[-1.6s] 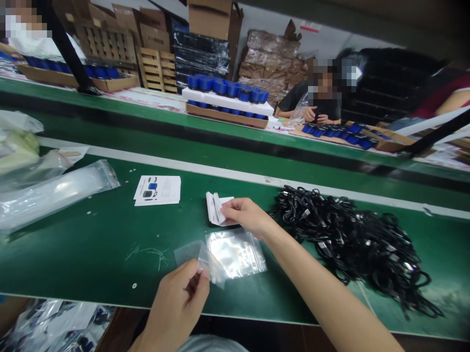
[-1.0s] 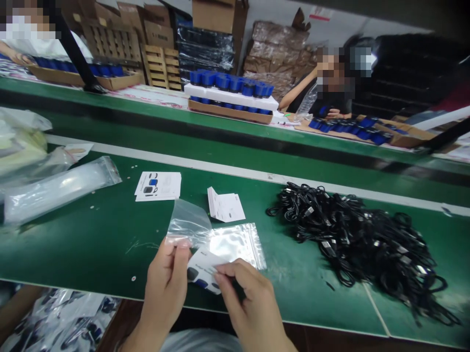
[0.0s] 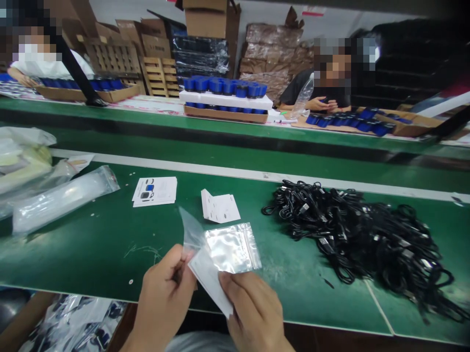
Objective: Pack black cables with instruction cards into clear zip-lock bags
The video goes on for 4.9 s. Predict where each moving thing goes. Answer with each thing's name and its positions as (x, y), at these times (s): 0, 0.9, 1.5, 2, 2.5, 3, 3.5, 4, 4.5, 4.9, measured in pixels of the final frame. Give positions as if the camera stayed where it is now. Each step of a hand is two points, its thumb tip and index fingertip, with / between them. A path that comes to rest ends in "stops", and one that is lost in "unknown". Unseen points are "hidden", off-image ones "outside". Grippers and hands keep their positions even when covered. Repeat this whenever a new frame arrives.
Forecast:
clear zip-lock bag: (195, 235) (198, 254) (205, 244) (202, 244) (200, 242) (199, 250) (201, 259) (210, 273) (211, 298) (213, 291)
folded instruction card: (211, 280) (201, 257) (206, 243) (204, 244) (202, 241) (197, 250) (200, 259) (207, 272) (208, 310) (213, 297)
coiled black cable: hidden hidden (319, 209) (313, 219) (228, 276) (227, 271) (224, 274) (217, 278) (202, 287) (206, 291)
left hand: (191, 258)/(193, 272) (215, 286)/(220, 294) (217, 258)/(214, 276) (215, 256)/(211, 276) (211, 258)/(215, 272) (215, 275)/(221, 278) (215, 281)/(223, 286) (220, 298)/(233, 310) (224, 281)/(217, 287) (210, 260)/(213, 272)
right hand: (231, 287)/(217, 279) (217, 276)/(205, 274) (311, 203)/(311, 210) (307, 218)/(301, 215) (231, 276)/(215, 272) (232, 277)/(224, 278) (233, 284)/(229, 279) (224, 282)/(222, 271) (231, 284)/(223, 278) (235, 272)/(236, 285)

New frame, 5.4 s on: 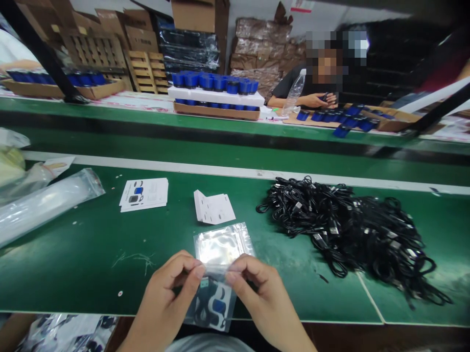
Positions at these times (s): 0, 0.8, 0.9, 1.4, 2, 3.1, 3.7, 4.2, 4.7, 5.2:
clear zip-lock bag: (212, 297) (217, 303) (218, 308) (218, 307) hidden hidden hidden hidden hidden hidden
folded instruction card: (212, 303) (217, 320) (219, 316) (218, 315) hidden hidden hidden hidden hidden hidden
coiled black cable: (203, 297) (216, 299) (217, 303) (215, 307) hidden hidden hidden hidden hidden hidden
clear zip-lock bag: hidden hidden hidden hidden (221, 252) (223, 253) (218, 259) (215, 259) (204, 264) (203, 254)
left hand: (203, 266)/(201, 282) (210, 279)/(216, 287) (213, 277)/(218, 290) (215, 282)/(215, 301) unknown
right hand: (227, 273)/(228, 283) (225, 283)/(217, 282) (227, 277)/(221, 285) (224, 278)/(224, 293) (222, 270)/(223, 247) (247, 247)/(247, 261) (245, 249)/(242, 259) (244, 256)/(243, 231) (229, 269)/(235, 255) (208, 281)/(220, 272)

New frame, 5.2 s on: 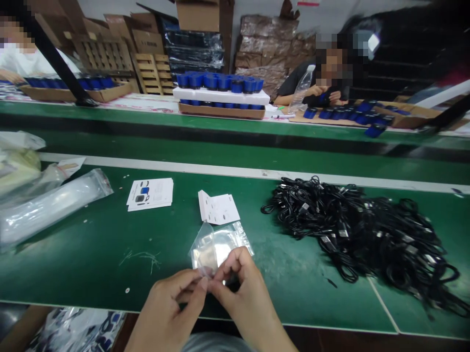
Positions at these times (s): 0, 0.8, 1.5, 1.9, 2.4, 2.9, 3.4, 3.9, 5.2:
clear zip-lock bag: (206, 254) (183, 268) (183, 262) (180, 260) (178, 247) (171, 238) (177, 232) (192, 246) (182, 263)
folded instruction card: hidden hidden (211, 208) (211, 208) (207, 228) (194, 282) (199, 287) (206, 317) (187, 266)
left hand: (210, 278)/(215, 284) (206, 276)/(200, 300) (194, 268)/(183, 296) (193, 265)/(188, 291) (179, 253)/(185, 267) (168, 253)/(175, 269) (174, 255)/(174, 274) (187, 267)/(186, 289) unknown
right hand: (211, 281)/(224, 273) (218, 281)/(209, 293) (213, 229)/(212, 201) (217, 222)/(209, 211) (226, 240)/(215, 242) (206, 282)/(212, 283) (193, 292)/(201, 299) (220, 306)/(208, 312) (207, 281)/(211, 286)

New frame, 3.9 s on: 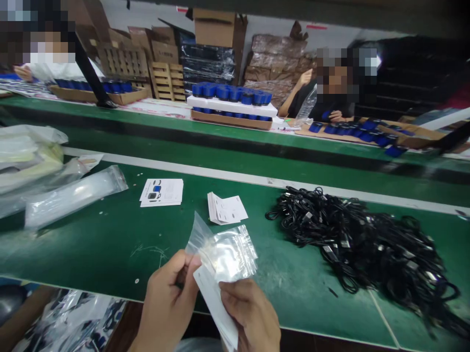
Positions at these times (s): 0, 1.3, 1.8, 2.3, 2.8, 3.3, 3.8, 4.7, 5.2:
clear zip-lock bag: (201, 242) (192, 258) (208, 251) (209, 241) (210, 242) (209, 244) (216, 250) (221, 286) (227, 298)
folded instruction card: (216, 305) (197, 261) (209, 251) (212, 238) (213, 238) (210, 241) (214, 247) (219, 289) (227, 303)
coiled black cable: hidden hidden hidden (352, 246) (307, 256) (238, 277) (230, 267) (211, 285) (224, 297)
right hand: (227, 298)/(218, 302) (213, 277)/(217, 282) (218, 273)/(218, 258) (349, 231)/(347, 233) (314, 255)/(312, 260) (247, 278)/(248, 295) (242, 287)/(225, 265) (239, 289)/(237, 280) (246, 279)/(252, 293)

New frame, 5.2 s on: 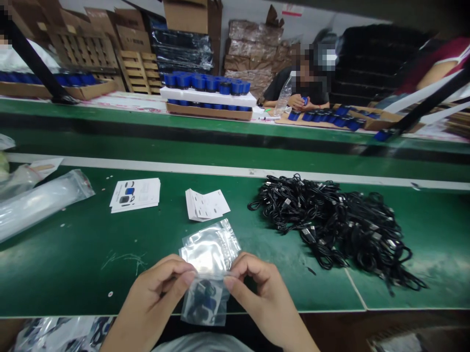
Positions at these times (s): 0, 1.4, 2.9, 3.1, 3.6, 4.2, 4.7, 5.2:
clear zip-lock bag: hidden (208, 245) (225, 251) (239, 246) (178, 277) (195, 255) (202, 266) (193, 247)
right hand: (225, 275)/(232, 288) (216, 275)/(214, 290) (237, 248)/(242, 257) (252, 245)/(256, 242) (215, 280)/(215, 293) (206, 272)/(224, 271) (208, 274)/(202, 264) (209, 274)/(196, 276)

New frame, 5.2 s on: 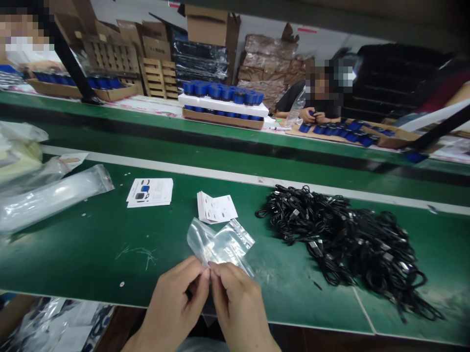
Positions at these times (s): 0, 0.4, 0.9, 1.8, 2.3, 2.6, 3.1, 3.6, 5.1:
clear zip-lock bag: (204, 246) (203, 267) (150, 251) (168, 229) (165, 230) (175, 230) (179, 232) (191, 240) (186, 264)
folded instruction card: hidden hidden (215, 208) (191, 258) (187, 272) (194, 273) (204, 286) (213, 280) (186, 264)
left hand: (209, 270)/(208, 289) (188, 266)/(183, 292) (153, 275)/(143, 292) (173, 233)/(178, 246) (165, 242)/(169, 253) (172, 245)/(174, 261) (188, 256)/(186, 280) (200, 270)/(201, 285) (201, 293)/(206, 302)
right hand: (218, 274)/(204, 275) (222, 264)/(215, 276) (219, 251)/(217, 233) (209, 267)/(208, 278) (173, 294)/(186, 269) (189, 281)/(192, 294) (210, 286)/(201, 286) (214, 279)/(211, 299) (201, 276)/(202, 291)

